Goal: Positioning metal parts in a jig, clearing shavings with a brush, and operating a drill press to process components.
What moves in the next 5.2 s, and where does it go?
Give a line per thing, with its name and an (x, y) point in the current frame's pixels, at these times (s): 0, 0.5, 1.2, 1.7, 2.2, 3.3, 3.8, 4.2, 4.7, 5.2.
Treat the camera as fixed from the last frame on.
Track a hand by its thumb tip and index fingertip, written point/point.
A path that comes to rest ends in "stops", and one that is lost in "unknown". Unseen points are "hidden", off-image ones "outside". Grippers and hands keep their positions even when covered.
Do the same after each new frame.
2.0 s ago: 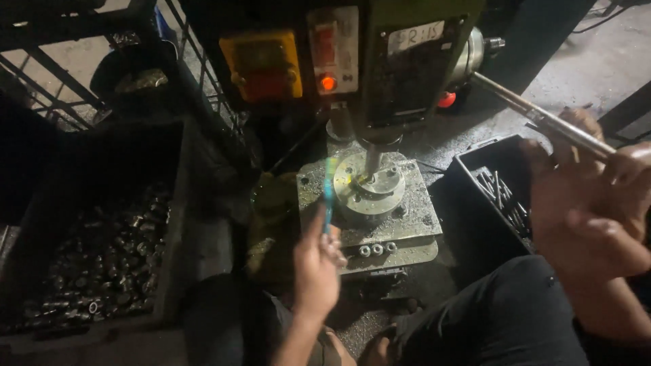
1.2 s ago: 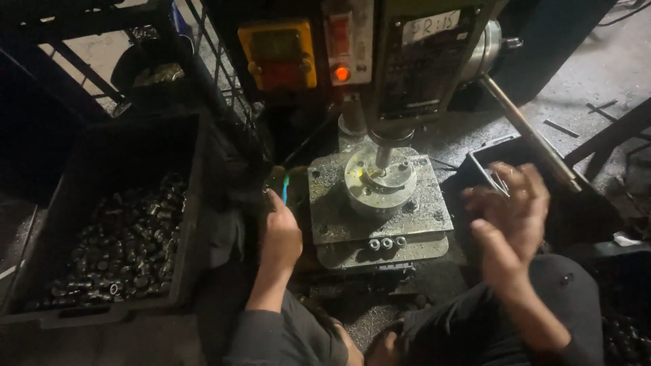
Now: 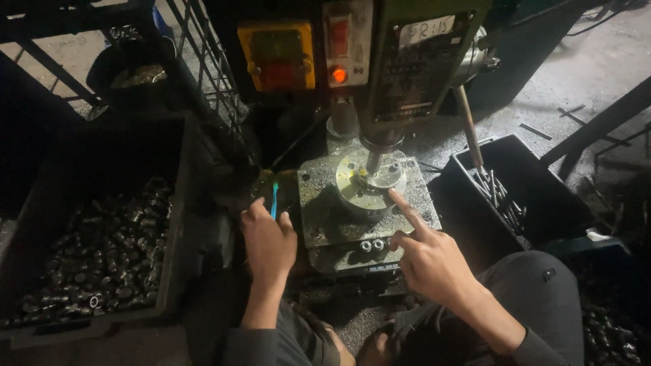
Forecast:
left hand: (284, 216)/(261, 200) (282, 217)/(263, 202) (328, 340)/(324, 324) (360, 351)/(348, 336) (394, 314)/(391, 295) (347, 289)/(364, 254) (352, 184)/(333, 149) (324, 204)/(317, 187) (321, 239)/(334, 235) (322, 242)/(318, 226)
right hand: (412, 254)/(396, 255) (410, 254)/(395, 258) (412, 258)/(396, 257) (407, 254)/(393, 250) (395, 239)/(392, 211) (390, 194)/(392, 155) (410, 226)/(418, 201) (377, 258)/(375, 216) (351, 258)/(343, 215) (358, 240)/(352, 202)

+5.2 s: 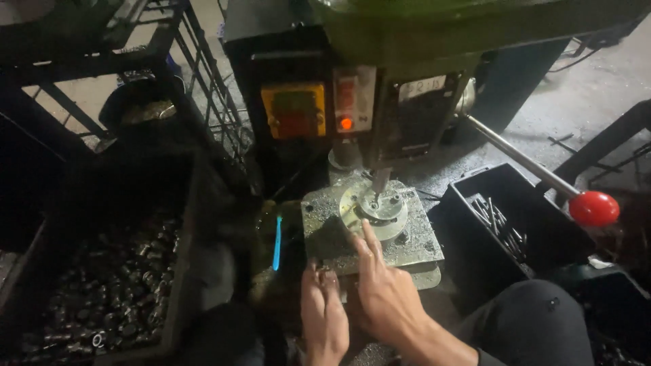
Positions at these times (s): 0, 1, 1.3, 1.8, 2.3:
C-shaped metal jig clamp plate: (384, 206) (384, 206) (384, 206) (399, 210) (402, 212)
small metal banjo fitting: (372, 203) (372, 203) (372, 203) (373, 204) (349, 206)
left hand: (326, 272)/(321, 255) (335, 219)/(356, 187) (347, 218)/(346, 179) (382, 210)/(370, 202) (360, 208)/(351, 192)
right hand: (362, 270)/(355, 232) (404, 276)/(404, 244) (397, 268)/(415, 240) (395, 269)/(412, 247) (435, 298)/(436, 278)

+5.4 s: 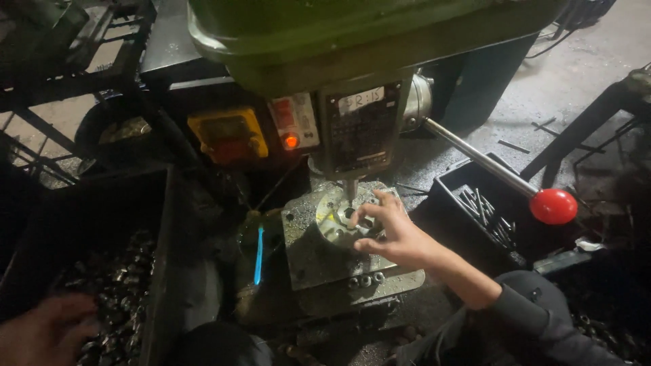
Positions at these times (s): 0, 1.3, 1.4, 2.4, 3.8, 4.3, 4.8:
blue toothbrush: (258, 255) (258, 255) (258, 255) (258, 255) (266, 237) (344, 230) (344, 238)
left hand: (120, 305)/(113, 287) (345, 213)/(340, 199) (345, 215)/(337, 206) (271, 261)/(240, 250) (267, 281)/(261, 244) (345, 260)/(337, 230) (342, 265)/(337, 232)
right hand: (355, 245)/(354, 227) (407, 240)/(396, 233) (403, 230)/(398, 228) (362, 225)/(384, 192) (516, 103)/(518, 91) unknown

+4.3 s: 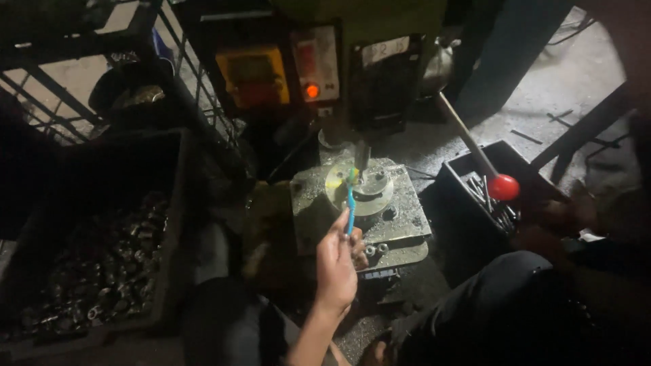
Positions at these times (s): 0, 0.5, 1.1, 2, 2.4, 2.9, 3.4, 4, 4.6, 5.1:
blue toothbrush: (351, 203) (350, 212) (263, 210) (263, 217) (264, 215) (264, 218) (264, 220) stops
left hand: (350, 234)/(344, 205) (346, 238)/(344, 206) (265, 247)/(251, 211) (268, 226)/(242, 209) (277, 225)/(258, 211) (265, 225)/(255, 212) (264, 224)/(253, 210) (229, 224)/(226, 208) (86, 297)/(88, 307) (90, 300)/(100, 293)

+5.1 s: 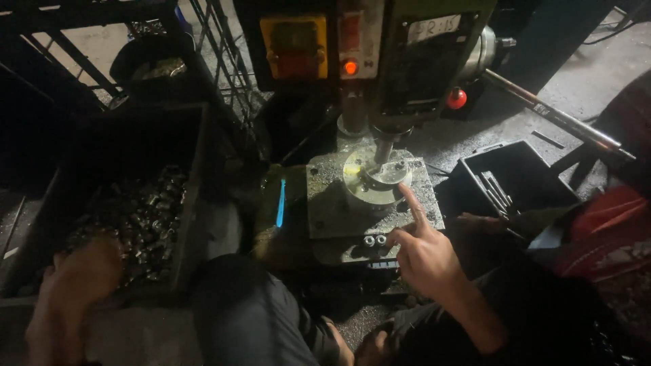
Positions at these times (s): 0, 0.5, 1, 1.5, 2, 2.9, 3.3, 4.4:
small metal banjo fitting: hidden (273, 248) (295, 246) (297, 251) (295, 248) (293, 248) (292, 248) hidden
left hand: (114, 261)/(122, 255) (265, 237)/(281, 232) (304, 243)/(311, 242) (306, 245)/(314, 243) (303, 244)/(311, 242) (302, 243)/(308, 239) (298, 245)/(304, 240) (353, 185)/(364, 156)
right hand: (409, 243)/(394, 249) (407, 221)/(407, 199) (410, 194)/(399, 165) (405, 205)/(381, 177) (411, 204)/(404, 165) (348, 247)/(366, 201) (326, 233)/(344, 186) (399, 240)/(420, 211)

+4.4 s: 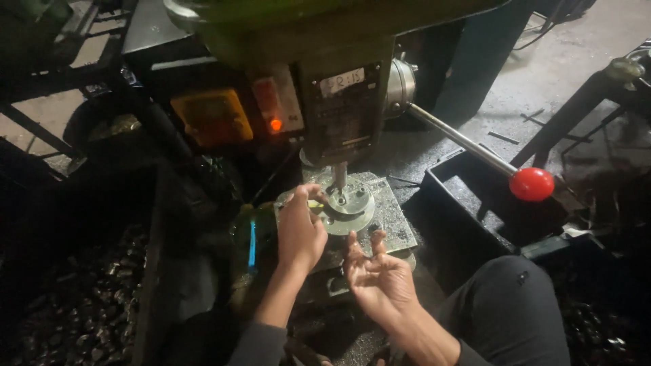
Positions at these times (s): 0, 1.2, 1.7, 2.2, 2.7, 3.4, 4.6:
C-shaped metal jig clamp plate: (351, 201) (351, 201) (351, 201) (351, 201) (351, 201) (360, 204) (364, 205)
small metal banjo fitting: (339, 199) (327, 231) hidden hidden hidden hidden hidden
small metal banjo fitting: hidden hidden hidden (251, 286) (286, 232) (292, 214) (335, 196)
left hand: (314, 220)/(320, 190) (345, 230)/(343, 232) (553, 315)/(564, 278) (265, 288)/(249, 258) (292, 238)/(254, 201) (291, 214)/(241, 190) (339, 204)/(332, 171)
right hand: (366, 268)/(383, 236) (380, 294)/(385, 272) (403, 326)/(403, 314) (314, 247)/(327, 198) (347, 283)/(341, 260) (336, 228)/(337, 214) (389, 242)/(386, 234)

